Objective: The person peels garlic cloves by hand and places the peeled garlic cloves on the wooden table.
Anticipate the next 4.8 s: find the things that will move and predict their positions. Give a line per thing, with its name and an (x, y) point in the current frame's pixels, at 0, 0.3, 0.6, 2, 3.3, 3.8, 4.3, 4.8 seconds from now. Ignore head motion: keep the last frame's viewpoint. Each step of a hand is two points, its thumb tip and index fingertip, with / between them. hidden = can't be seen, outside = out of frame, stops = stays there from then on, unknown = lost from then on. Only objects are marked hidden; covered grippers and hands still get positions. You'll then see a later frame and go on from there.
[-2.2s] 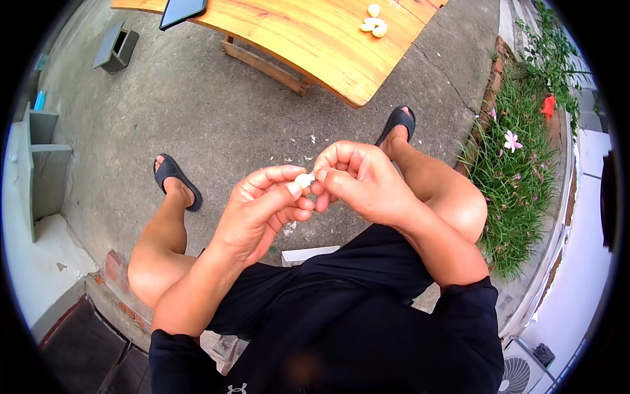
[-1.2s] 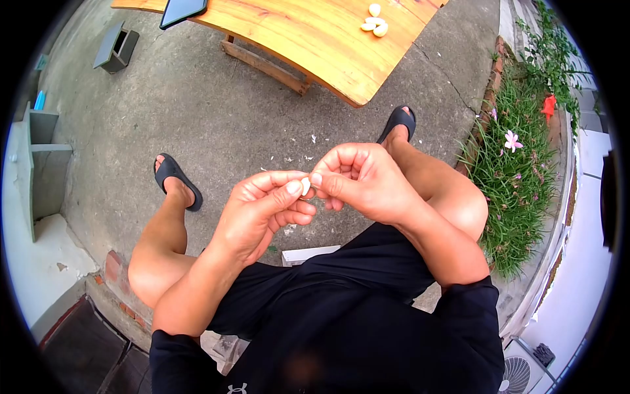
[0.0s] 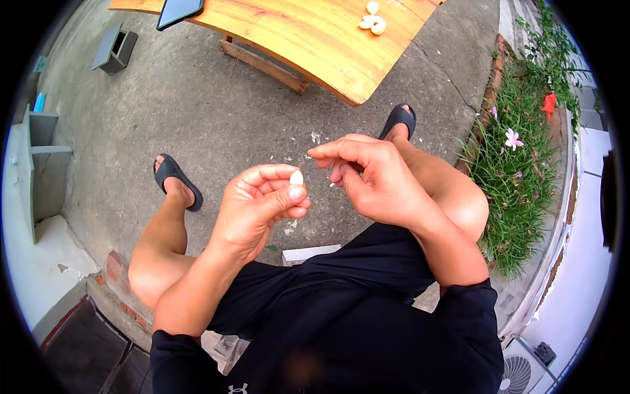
small garlic clove: (296, 179) (301, 188) (302, 188) (301, 181) (302, 180) (303, 186) stops
left hand: (294, 187)/(296, 171) (303, 197)/(301, 181) (300, 197)/(302, 183) (291, 181)/(307, 170) (291, 184)/(296, 174) (295, 189)/(296, 178) stops
right hand: (328, 164)/(320, 155) (311, 185)/(313, 186) (311, 185)/(311, 190) (319, 183)/(319, 184) (313, 190)/(304, 175) (319, 191)/(311, 182) (318, 189)/(315, 183) (325, 188)/(315, 175)

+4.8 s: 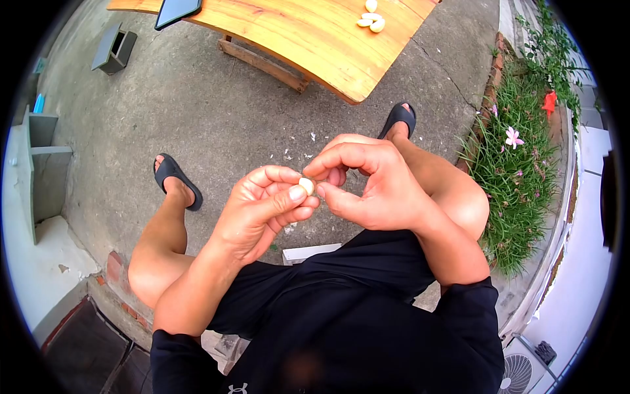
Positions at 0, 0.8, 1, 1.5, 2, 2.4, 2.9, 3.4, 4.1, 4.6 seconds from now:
small garlic clove: (306, 185) (309, 193) (303, 186) (305, 189) (303, 186) (308, 195) (307, 188) (311, 198) (300, 185) (311, 193)
left hand: (295, 191)/(298, 177) (304, 206)/(299, 188) (301, 200)/(294, 183) (304, 204)/(297, 188) (298, 197)/(292, 178) (301, 202)/(304, 183) (296, 187)/(305, 162) (300, 191)/(313, 169) (300, 193)/(296, 168) (304, 199)/(303, 191)
right hand: (323, 186)/(313, 173) (318, 184)/(316, 181) (313, 182)/(308, 184) (312, 191)/(311, 187) (320, 186)/(314, 177) (319, 191)/(323, 187) (310, 196)/(306, 184) (310, 181)/(308, 192) (310, 177)/(305, 186) (304, 164)/(314, 195)

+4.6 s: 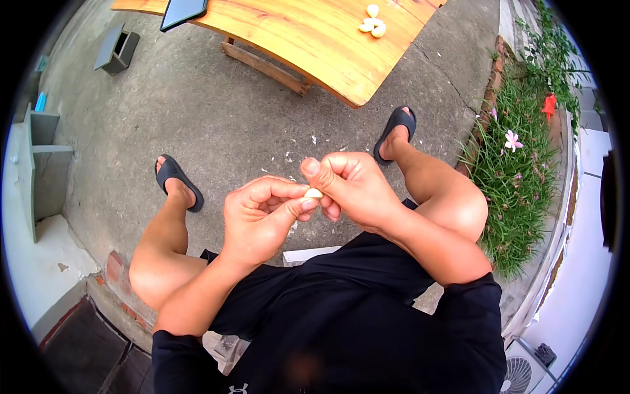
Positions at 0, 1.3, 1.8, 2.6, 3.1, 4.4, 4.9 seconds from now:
right hand: (307, 165)/(316, 197) (308, 185)/(321, 200) (309, 186)/(321, 203) (306, 191)/(323, 201) (304, 175)/(318, 199) (306, 183)/(321, 208) (306, 174)/(312, 204)

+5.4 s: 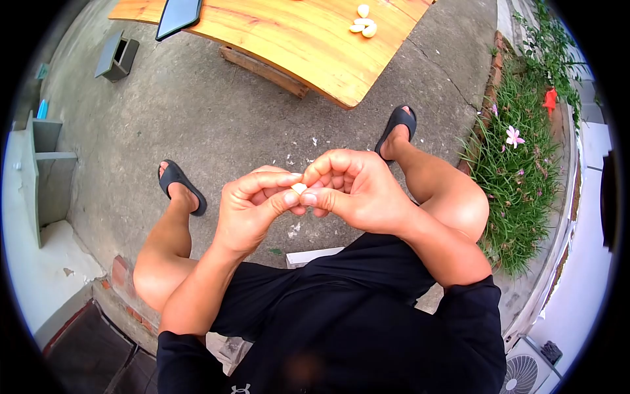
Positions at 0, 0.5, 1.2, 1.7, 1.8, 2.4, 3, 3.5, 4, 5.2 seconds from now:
small garlic clove: (299, 188) (298, 188) (297, 184) (302, 193) (299, 189) (302, 195) (297, 188) (293, 183) (299, 166) hidden
small garlic clove: hidden hidden hidden hidden hidden hidden hidden hidden outside (217, 61)
left hand: (294, 196)/(297, 178) (292, 193)/(299, 175) (288, 189)/(294, 173) (291, 193)/(294, 184) (288, 191)/(293, 181) (291, 197)/(299, 189) (287, 189)/(295, 186) (278, 178)/(289, 185) (277, 173)/(282, 185) (215, 149)/(241, 146)
right hand: (305, 192)/(307, 190) (309, 192)/(312, 186) (321, 175)/(321, 164) (308, 184)/(299, 179) (308, 180)/(298, 165) (311, 195)/(310, 192) (298, 191)/(319, 203) (313, 194)/(307, 171) (306, 174)/(303, 158) (240, 66)/(259, 52)

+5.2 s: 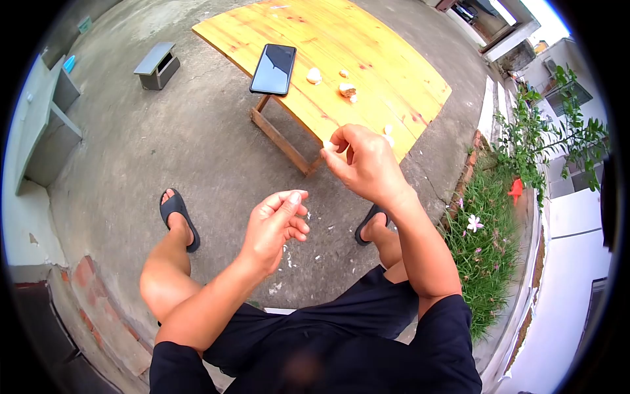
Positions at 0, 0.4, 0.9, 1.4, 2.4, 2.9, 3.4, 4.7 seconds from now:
small garlic clove: (328, 146) (320, 209) (334, 210) (332, 216) (325, 212) (332, 213) (334, 216) (337, 220)
left hand: (293, 195)/(305, 200) (308, 208)/(316, 203) (322, 214)/(325, 207) (324, 225)/(329, 213) (317, 215)/(322, 203) (317, 214)/(323, 200) (324, 226)/(332, 205) (327, 230)/(336, 212)
right hand: (330, 151)/(342, 148) (327, 220)/(326, 209) (340, 221)/(338, 216) (336, 229)/(327, 228) (340, 224)/(333, 231) (341, 222)/(340, 216) (338, 224)/(339, 219) (340, 229)/(343, 227)

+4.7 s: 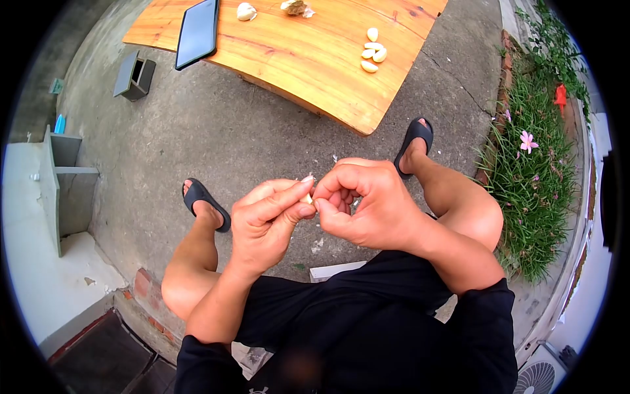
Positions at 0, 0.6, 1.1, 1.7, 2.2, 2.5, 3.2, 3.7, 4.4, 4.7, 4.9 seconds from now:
small garlic clove: (307, 199) (305, 198) (309, 198) (303, 189) (307, 198) (311, 203) (307, 196) (290, 186) (308, 204) (305, 201) (301, 196)
left hand: (309, 207)/(312, 181) (309, 207)/(312, 178) (310, 208)/(307, 183) (297, 199)/(305, 174) (305, 203)/(307, 181) (307, 209)/(307, 197) (305, 208)/(305, 187) (291, 195)/(286, 176) (303, 205)/(301, 195) (304, 206)/(300, 194) (300, 206)/(295, 186)
right hand: (321, 206)/(326, 201) (320, 208)/(322, 199) (321, 210)/(329, 204) (323, 194)/(313, 184) (325, 199)/(320, 194) (325, 204)/(333, 199) (317, 199)/(324, 197) (332, 198)/(337, 198) (318, 206)/(322, 200) stops

